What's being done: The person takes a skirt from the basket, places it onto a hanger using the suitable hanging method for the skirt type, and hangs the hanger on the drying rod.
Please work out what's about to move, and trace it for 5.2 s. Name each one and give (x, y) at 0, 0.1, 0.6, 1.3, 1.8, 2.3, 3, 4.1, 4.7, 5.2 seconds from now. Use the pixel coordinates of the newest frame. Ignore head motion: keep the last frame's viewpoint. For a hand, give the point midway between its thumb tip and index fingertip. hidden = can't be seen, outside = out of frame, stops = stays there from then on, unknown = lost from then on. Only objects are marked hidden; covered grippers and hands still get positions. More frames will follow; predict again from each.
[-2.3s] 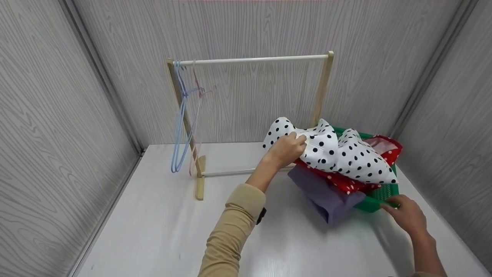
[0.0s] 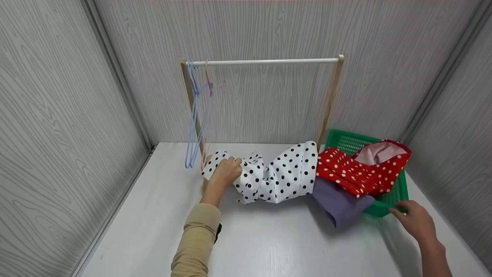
white skirt with black polka dots: (268, 178) (267, 178) (264, 177) (263, 185) (262, 185) (262, 185) (261, 185) (256, 187) (258, 173) (266, 181)
left hand: (231, 165) (232, 165) (229, 169) (225, 190) (224, 195) (224, 196) (224, 198) (224, 195) (225, 195) (236, 181)
right hand: (388, 204) (389, 204) (388, 204) (390, 205) (355, 180) (305, 159) (303, 152) (294, 170) (294, 141) (299, 143)

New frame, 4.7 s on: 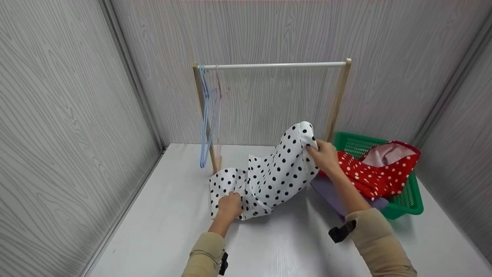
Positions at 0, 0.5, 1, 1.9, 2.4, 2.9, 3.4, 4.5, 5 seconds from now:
white skirt with black polka dots: (269, 178) (277, 186) (270, 184) (263, 175) (263, 172) (264, 168) (274, 163) (277, 170) (289, 164)
left hand: (236, 201) (246, 186) (307, 184) (278, 192) (271, 189) (267, 180) (264, 165) (260, 163) (239, 158)
right hand: (305, 145) (310, 147) (302, 142) (312, 146) (314, 148) (314, 147) (323, 149) (312, 140) (324, 123)

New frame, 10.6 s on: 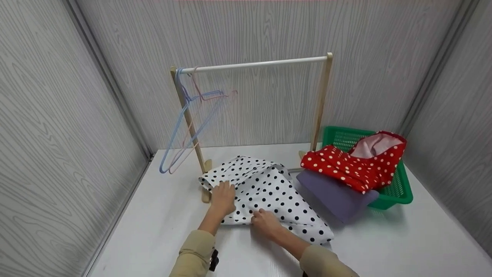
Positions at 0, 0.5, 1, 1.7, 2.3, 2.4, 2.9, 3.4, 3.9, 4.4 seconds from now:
left hand: (227, 191) (238, 221) (238, 222) (239, 214) (234, 205) (234, 207) stops
right hand: (254, 216) (271, 193) (283, 180) (263, 174) (264, 199) (264, 193) (270, 181) (277, 181) (272, 147) (276, 175)

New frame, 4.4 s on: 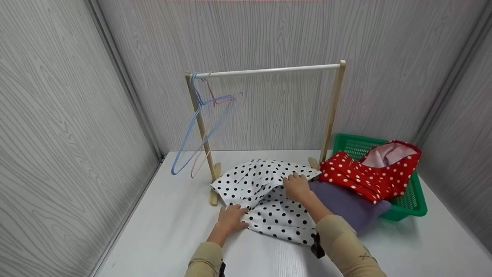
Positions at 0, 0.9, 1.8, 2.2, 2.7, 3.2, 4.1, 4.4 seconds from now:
white skirt with black polka dots: (268, 197) (266, 196) (269, 193) (268, 193) (272, 193) (277, 191) (289, 185) (293, 174)
left hand: (244, 213) (244, 214) (247, 209) (246, 209) (236, 210) (242, 193) (235, 181) (244, 173)
right hand: (285, 181) (289, 193) (287, 183) (279, 207) (270, 211) (284, 176) (283, 146) (294, 129)

